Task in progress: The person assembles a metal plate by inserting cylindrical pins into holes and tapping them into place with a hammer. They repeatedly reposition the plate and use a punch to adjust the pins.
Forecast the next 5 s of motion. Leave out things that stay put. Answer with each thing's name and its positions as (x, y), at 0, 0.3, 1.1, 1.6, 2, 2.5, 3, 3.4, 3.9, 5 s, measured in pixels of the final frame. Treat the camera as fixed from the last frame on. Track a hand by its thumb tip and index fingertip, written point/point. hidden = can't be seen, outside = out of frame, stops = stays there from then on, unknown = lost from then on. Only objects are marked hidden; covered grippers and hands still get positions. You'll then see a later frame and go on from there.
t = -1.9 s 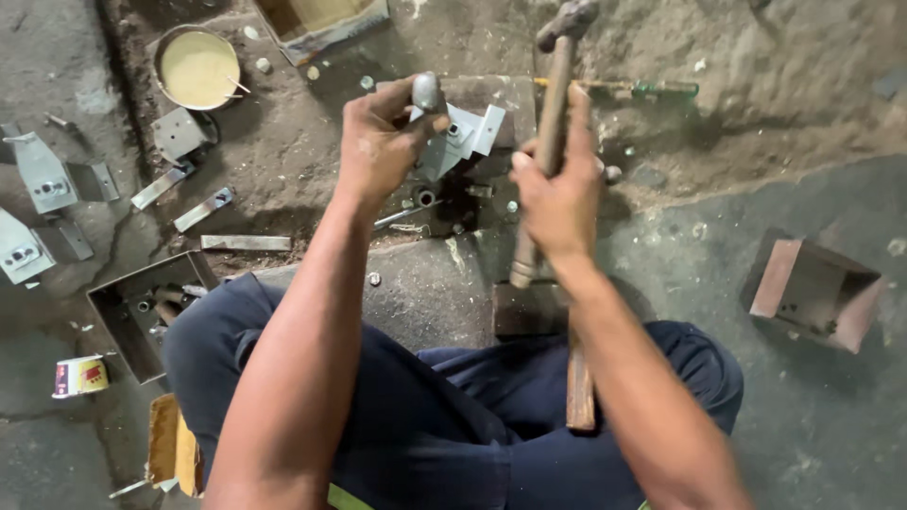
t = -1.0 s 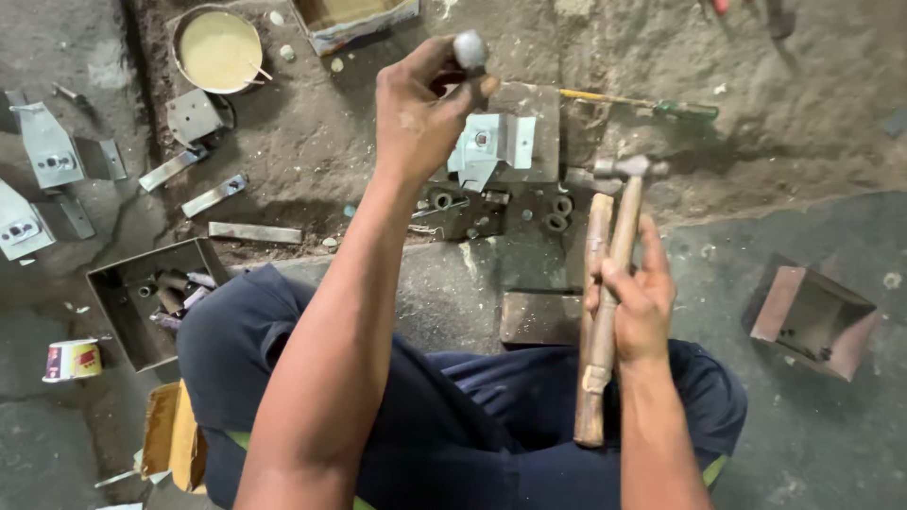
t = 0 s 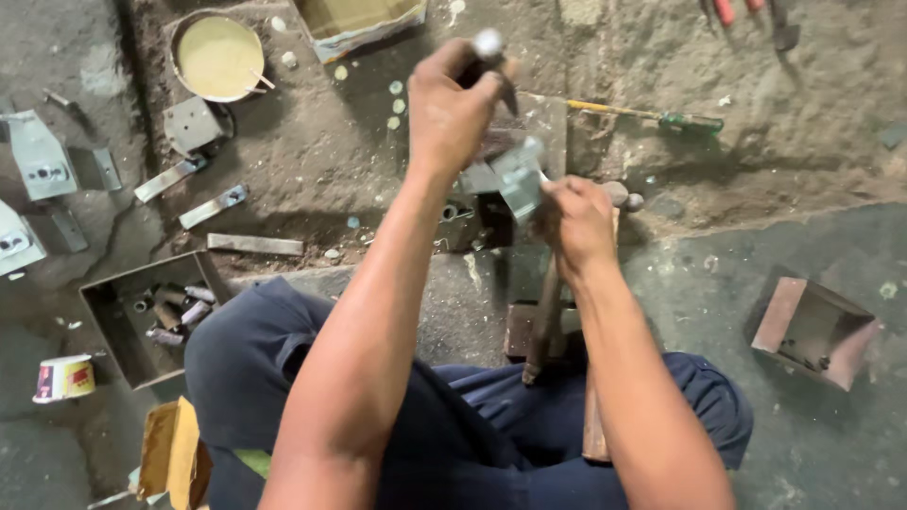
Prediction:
steel punch: (496, 68) (491, 178) hidden hidden hidden hidden hidden hidden hidden hidden
U-shaped metal bracket with flanges: (513, 176) (607, 228) (605, 242) (598, 246) (615, 295) (605, 302) (615, 317) (607, 317) (594, 260) (591, 250)
tapered metal latch plate with pin: (522, 194) (587, 221) hidden hidden (611, 271) (611, 267) (629, 281) (610, 281) hidden hidden
small square metal washer: hidden hidden hidden hidden (601, 289) (592, 297) (600, 315) (589, 315) hidden hidden
left hand: (506, 69)/(493, 63) (490, 190)/(468, 175) (581, 213)/(602, 183) (581, 215)/(595, 177) (604, 231)/(634, 218) (614, 236)/(641, 222) (633, 244)/(658, 242) (631, 248)/(651, 253) (575, 204)/(579, 184) (572, 210)/(579, 181)
right hand: (550, 183)/(549, 190) (632, 249)/(615, 243) (555, 281)/(635, 208) (554, 270)/(621, 200) (619, 286)/(633, 237) (670, 311)/(630, 280) (621, 359)/(695, 284) (621, 329)/(640, 298) (571, 324)/(642, 227) (566, 270)/(581, 265)

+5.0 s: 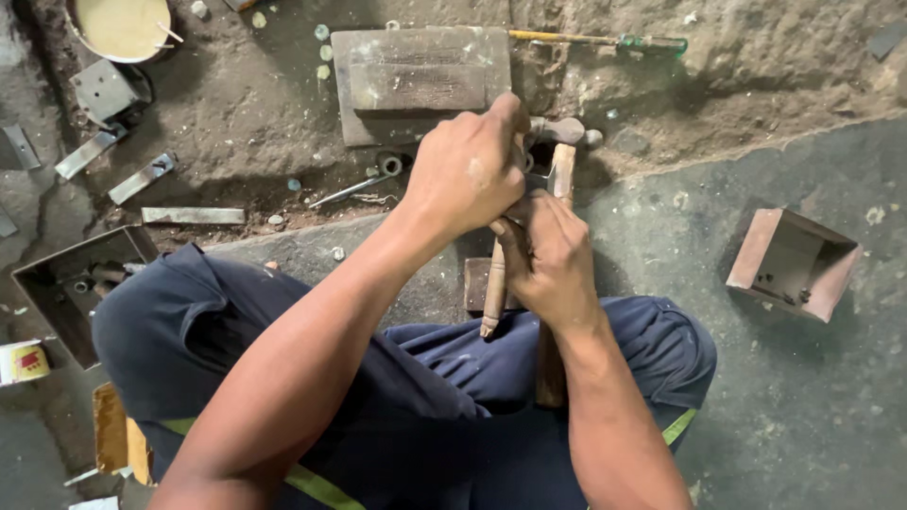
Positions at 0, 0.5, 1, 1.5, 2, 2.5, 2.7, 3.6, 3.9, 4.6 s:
small ball-peen hammer with thin wooden handle: (499, 262) (499, 262) (499, 262) (538, 218) (541, 229) (559, 264) (553, 177) (295, 244) stops
U-shaped metal bracket with flanges: (522, 198) (539, 183) (520, 163) (443, 139) (416, 101) (436, 85) (415, 72) (384, 48) (333, 30) (265, 17)
tapered metal latch plate with pin: hidden hidden (501, 176) (415, 55) (373, 22) (387, 16) (365, 13) outside outside outside
small square metal washer: hidden hidden hidden (431, 134) (398, 103) (435, 129) (404, 198) hidden hidden (296, 93)
left hand: (506, 157)/(511, 123) (526, 143)/(531, 105) (524, 99)/(527, 141) outside/(470, 69) outside/(433, 42) (327, 0)/(420, 35) outside/(408, 17) outside outside outside
right hand: (496, 222)/(512, 216) (507, 205)/(530, 219) (535, 220)/(548, 179) (533, 229)/(562, 175) (497, 309)/(498, 276) (511, 325)/(518, 296) (585, 254)/(657, 184) (442, 185)/(463, 178) (442, 189)/(467, 180) (430, 121)/(443, 84)

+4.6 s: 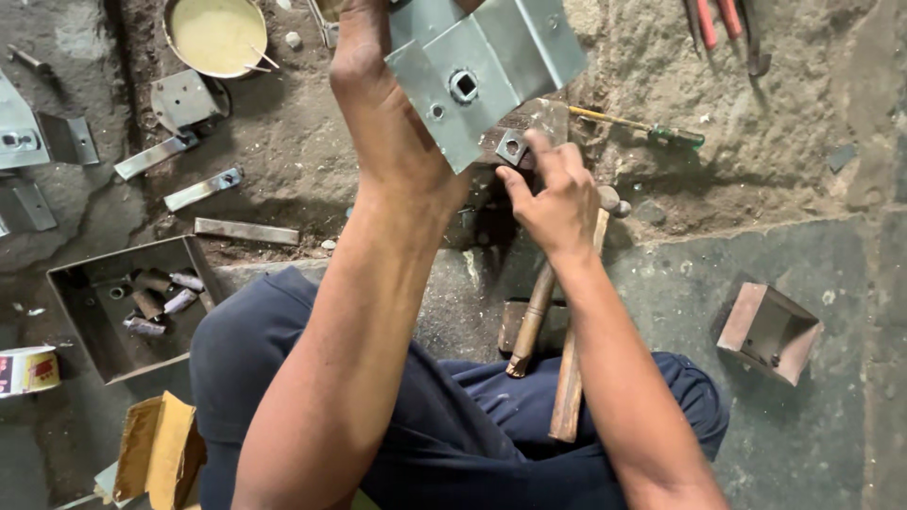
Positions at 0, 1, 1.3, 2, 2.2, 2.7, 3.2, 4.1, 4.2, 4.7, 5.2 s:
large hammer with thick wooden handle: (578, 312) (594, 291) (621, 254) (602, 235) (583, 247) (595, 248) (618, 287) (631, 329) stops
U-shaped metal bracket with flanges: (485, 74) (493, 71) (498, 80) (503, 86) (510, 86) (509, 84) (537, 125) (593, 182) (613, 186) (599, 188) (484, 140)
tapered metal latch plate with pin: (425, 23) (429, 34) (435, 42) (450, 46) (457, 42) (456, 44) (501, 63) (575, 113) (559, 108) (527, 109) (413, 56)
small square metal washer: (512, 146) (534, 149) stops
left hand: outside (388, 3)/(440, 8) (409, 15)/(447, 26) (421, 12)/(465, 15) (427, 10)/(479, 8) (410, 10)/(470, 12) (458, 11)/(548, 67) (561, 52)/(605, 122) (560, 41)/(593, 110) (582, 112)/(562, 126) (434, 85)/(435, 76)
right hand: (507, 169)/(526, 139) (581, 260)/(609, 231) (598, 270)/(649, 213) (583, 252)/(607, 194) (563, 251)/(580, 190) (577, 255)/(601, 202) (599, 262)/(628, 221) (611, 198)/(614, 207) (631, 210)/(632, 205) (617, 219)/(621, 236) (576, 218)/(593, 198)

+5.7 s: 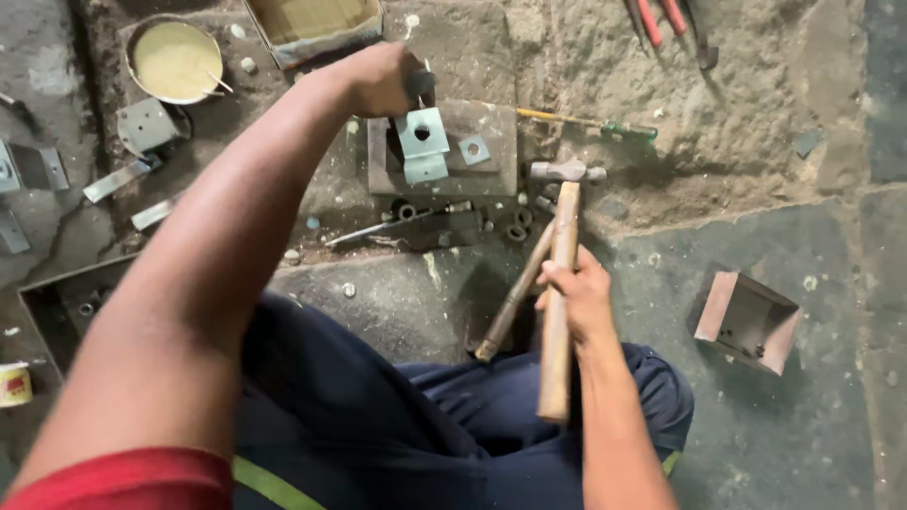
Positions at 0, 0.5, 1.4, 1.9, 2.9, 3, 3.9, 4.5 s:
large hammer with thick wooden handle: (561, 283) (514, 253) (467, 230) (582, 309) (572, 289) stops
U-shaped metal bracket with flanges: (422, 142) (422, 142) (422, 142) (422, 142) (491, 158) (508, 162) (495, 160) (482, 165)
tapered metal latch plate with pin: (424, 85) (445, 107) (444, 103) (446, 94) (422, 126) (429, 117) (475, 121) (471, 120)
left hand: (403, 109)/(426, 111) (420, 126)/(430, 121) (416, 129)/(435, 123) (437, 129)/(443, 119) (428, 69)/(440, 86) (437, 65)/(442, 87) (486, 126)/(489, 133) (482, 104)/(468, 121)
right hand: (544, 263)/(545, 248) (516, 300)/(545, 234) (479, 280)/(498, 224) (588, 306)/(609, 268) (478, 185)/(494, 143) (507, 192)/(521, 144) (482, 219)/(557, 126) (483, 204)/(523, 143)

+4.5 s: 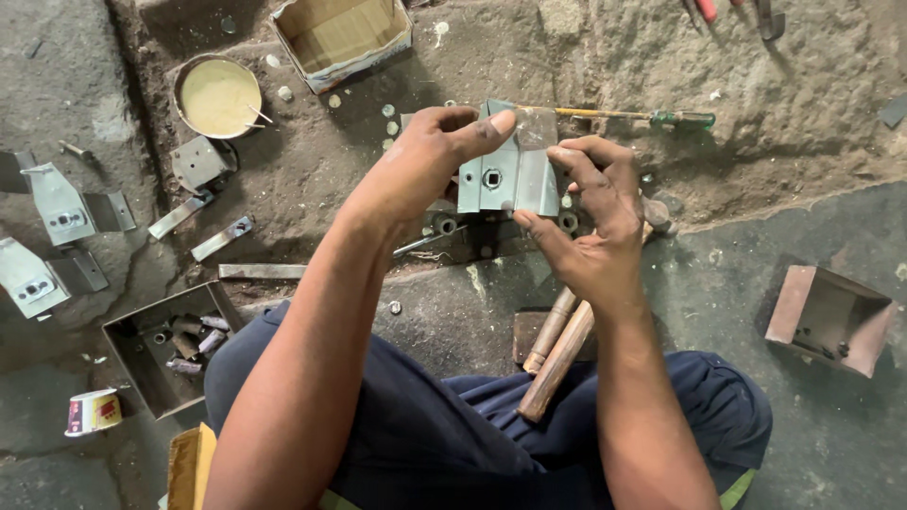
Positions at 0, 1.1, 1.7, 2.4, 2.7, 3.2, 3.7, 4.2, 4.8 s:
U-shaped metal bracket with flanges: (510, 176) (486, 165) (500, 159) (509, 161) (513, 162) (510, 164) (522, 157) (520, 167) (519, 165)
tapered metal latch plate with pin: (497, 127) (476, 137) (478, 132) (492, 136) (488, 138) (486, 139) (482, 137) (491, 148) (493, 148)
small square metal washer: hidden hidden hidden (530, 167) (531, 163) (513, 156) (556, 133) (616, 214) (591, 238)
left hand: (506, 112)/(496, 127) (458, 131)/(427, 126) (466, 132)/(444, 136) (482, 130)/(454, 131) (479, 135)/(456, 139) (473, 135)/(446, 127) (466, 135)/(446, 130) (477, 140)/(454, 144) (479, 138)/(454, 133)
right hand: (515, 215)/(553, 149) (485, 196)/(512, 135) (509, 183)/(516, 150) (535, 155)/(532, 154) (539, 148)/(537, 148) (513, 154)/(515, 145) (582, 123)/(573, 122) (638, 206)/(629, 201) (591, 240)/(593, 218)

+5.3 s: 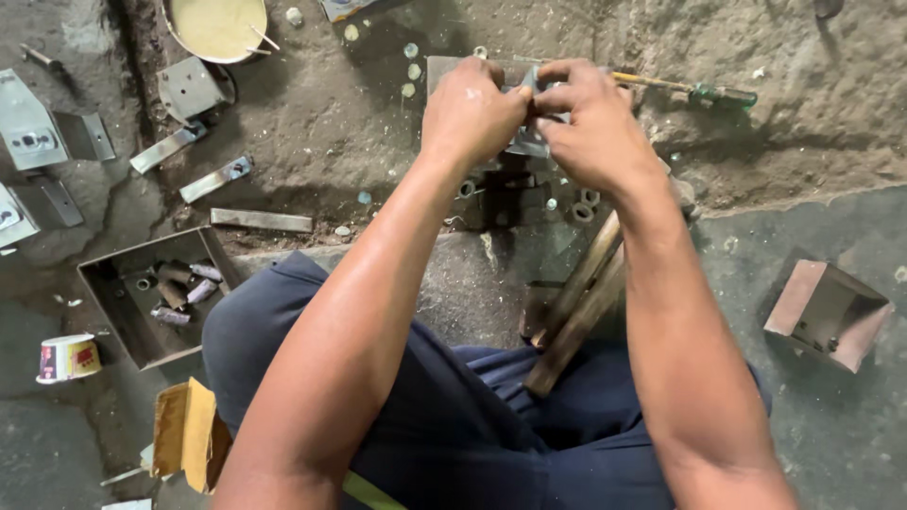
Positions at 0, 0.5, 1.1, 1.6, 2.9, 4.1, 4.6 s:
U-shaped metal bracket with flanges: (527, 140) (553, 124) (548, 134) (549, 134) (549, 130) (545, 129) (551, 111)
tapered metal latch plate with pin: (527, 85) (543, 95) (544, 93) (544, 91) (540, 88) stops
small square metal washer: (589, 175) (541, 135) (536, 133) (534, 130) (533, 130) hidden (528, 127)
right hand: (545, 119)/(532, 101) (546, 149)/(548, 114) (532, 144)/(544, 103) (530, 142)/(546, 112) (539, 147)/(530, 100) (529, 143)/(529, 105) (527, 143)/(524, 109)

